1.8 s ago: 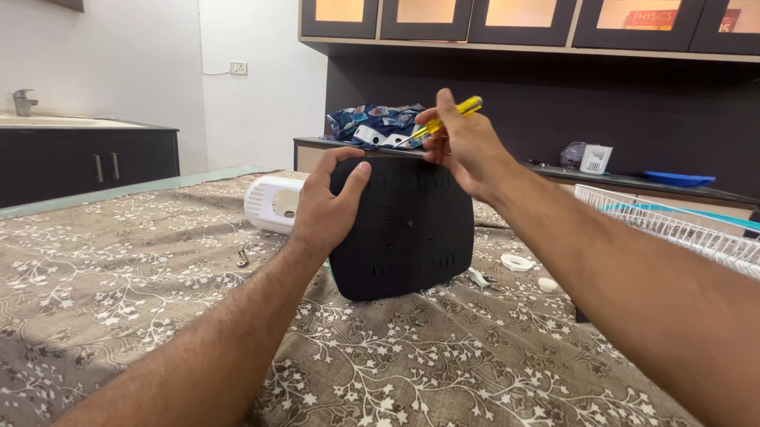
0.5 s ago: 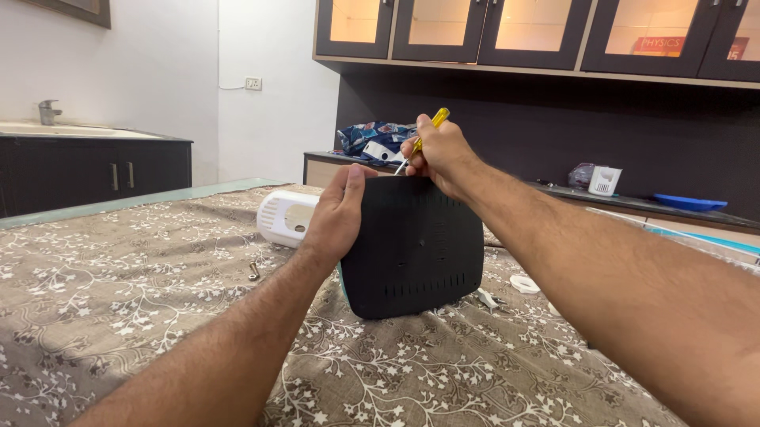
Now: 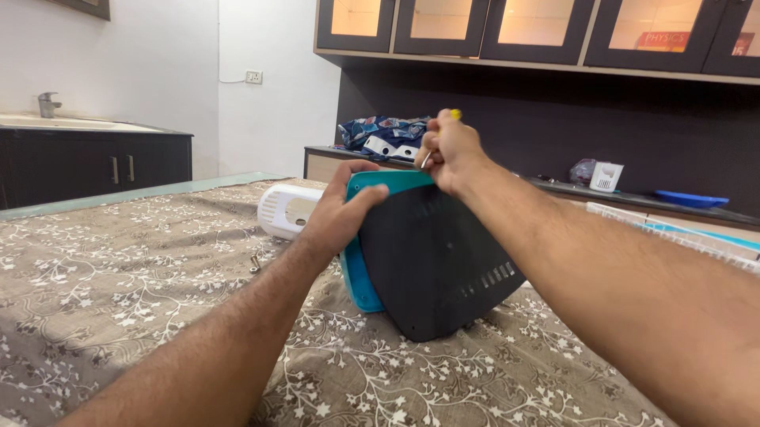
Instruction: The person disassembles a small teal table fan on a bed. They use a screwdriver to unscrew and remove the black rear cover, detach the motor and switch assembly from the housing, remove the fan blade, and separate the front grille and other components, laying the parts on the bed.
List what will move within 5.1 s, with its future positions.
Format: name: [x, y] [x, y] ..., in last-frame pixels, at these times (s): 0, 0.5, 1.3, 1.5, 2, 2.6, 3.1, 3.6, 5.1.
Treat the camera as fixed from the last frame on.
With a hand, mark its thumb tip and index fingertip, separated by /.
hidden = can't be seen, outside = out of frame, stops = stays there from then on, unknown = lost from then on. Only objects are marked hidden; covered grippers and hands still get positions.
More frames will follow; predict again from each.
yellow-handled screwdriver: [441, 138] [514, 209] [677, 202] [709, 199] [688, 181] [637, 148] [483, 245] [436, 280] [436, 283]
black plastic cover plate: [437, 259] [467, 267] [572, 213] [602, 212] [608, 254] stops
teal fan base housing: [386, 237] [402, 235] [414, 236] [414, 235] [414, 236] [419, 234] [424, 233] [420, 234] [418, 234]
black switch assembly: hidden [383, 238] [384, 237] [385, 237] [386, 236] [390, 232] [400, 232] [394, 231] [393, 233]
left hand: [381, 189]/[376, 170] [375, 205]/[359, 168] [376, 210]/[354, 180] [377, 212]/[353, 182] [377, 226]/[356, 188] [395, 240]/[377, 213] [403, 237]/[387, 218] [398, 251]/[378, 238] [397, 255]/[379, 246]
right hand: [446, 107]/[432, 122] [492, 211]/[515, 222] [657, 195]/[644, 204] [688, 191]/[686, 208] [671, 183]/[702, 189] [613, 154]/[602, 168] [480, 238]/[469, 244] [448, 282]/[434, 280] [447, 275]/[443, 306]

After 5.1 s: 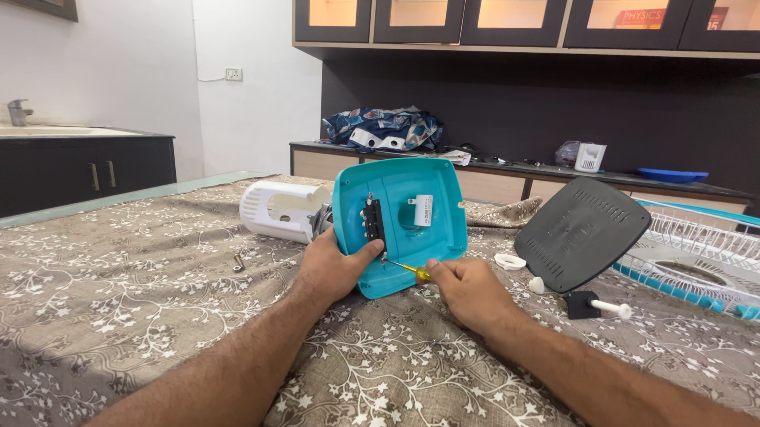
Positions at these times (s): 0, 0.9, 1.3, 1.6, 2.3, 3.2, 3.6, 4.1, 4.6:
right hand: [429, 264]/[427, 295] [418, 271]/[432, 283] [416, 276]/[430, 285] [409, 275]/[425, 277] [410, 277]/[428, 280] [409, 266]/[423, 279] [409, 263]/[426, 289] [407, 271]/[426, 292] [405, 278]/[432, 297]

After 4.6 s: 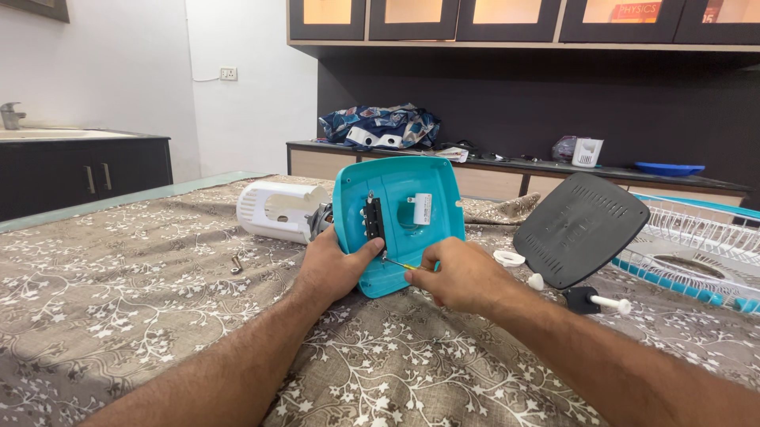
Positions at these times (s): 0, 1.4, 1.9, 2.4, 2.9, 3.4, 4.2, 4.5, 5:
yellow-handled screwdriver: [412, 269] [410, 265] [412, 264] [416, 267] [417, 245] [401, 245] [402, 246] [431, 239] [502, 252]
right hand: [407, 276]/[434, 295] [409, 259]/[430, 282] [413, 267]/[433, 280] [409, 272]/[426, 274] [398, 261]/[415, 267] [389, 261]/[401, 260] [390, 261]/[401, 262] [427, 254]/[437, 258] [494, 264]/[508, 274]

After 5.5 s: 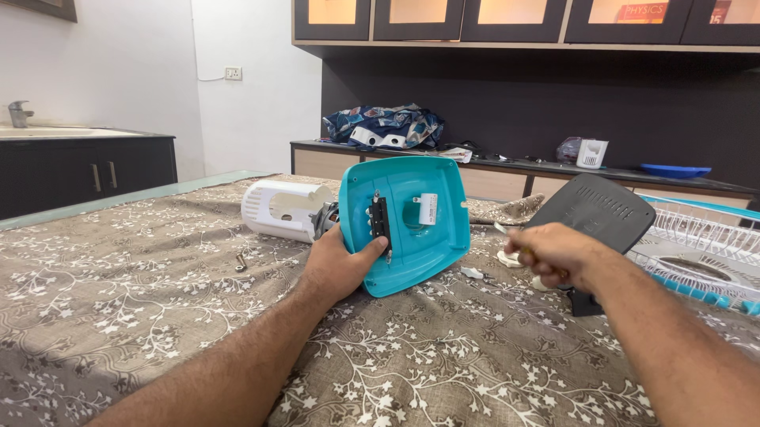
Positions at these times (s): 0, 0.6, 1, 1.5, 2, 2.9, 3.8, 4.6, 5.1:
yellow-handled screwdriver: [511, 235] [407, 206] [405, 204] [411, 205] [413, 208] [408, 199] stops
right hand: [508, 233]/[506, 256] [411, 212]/[415, 231] [412, 201]/[414, 231] [417, 194]/[414, 231] [415, 192]/[410, 230] [401, 205]/[423, 218] [400, 196]/[433, 226] [407, 191]/[433, 222] [403, 205]/[426, 212]

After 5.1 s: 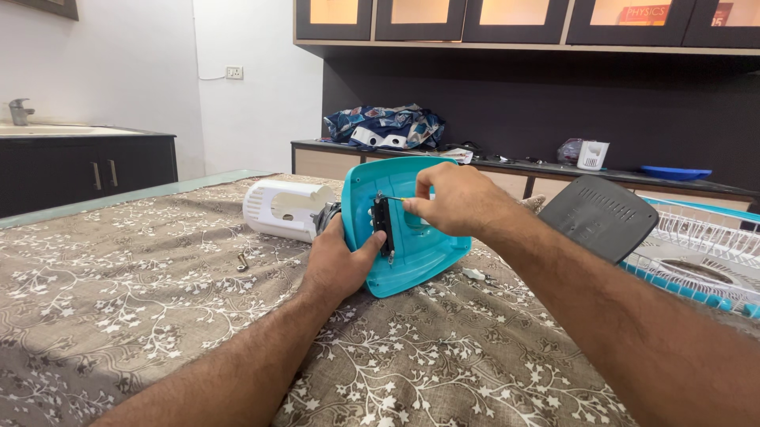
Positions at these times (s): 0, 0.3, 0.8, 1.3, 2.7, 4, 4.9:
yellow-handled screwdriver: [410, 200] [409, 200] [410, 201] [405, 178] [376, 187] [448, 192] [470, 211]
right hand: [405, 204]/[428, 212] [407, 199]/[428, 216] [404, 208]/[426, 213] [383, 192]/[403, 197] [378, 193]/[385, 185] [438, 212]/[452, 222] [446, 218]/[458, 228]

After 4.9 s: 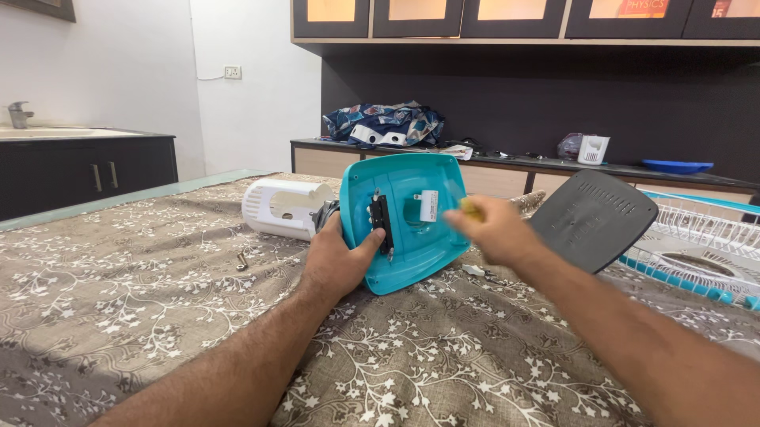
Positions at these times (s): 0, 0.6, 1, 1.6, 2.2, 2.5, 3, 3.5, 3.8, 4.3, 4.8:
yellow-handled screwdriver: [470, 209] [396, 221] [399, 220] [390, 220] [396, 213] [398, 214] [398, 217] [400, 220] [405, 223] [408, 215] [401, 217]
left hand: [381, 235]/[360, 223] [363, 228]/[357, 227] [366, 225]/[358, 224] [356, 227]/[349, 226] [357, 227]/[346, 225] [362, 228]/[349, 226] [361, 229]/[352, 228] [363, 229]/[353, 226] stops
right hand: [446, 217]/[458, 227] [377, 245]/[396, 237] [376, 241]/[395, 240] [374, 239]/[392, 218] [376, 237]/[393, 227] [373, 232]/[394, 233] [376, 237]/[397, 235] stops

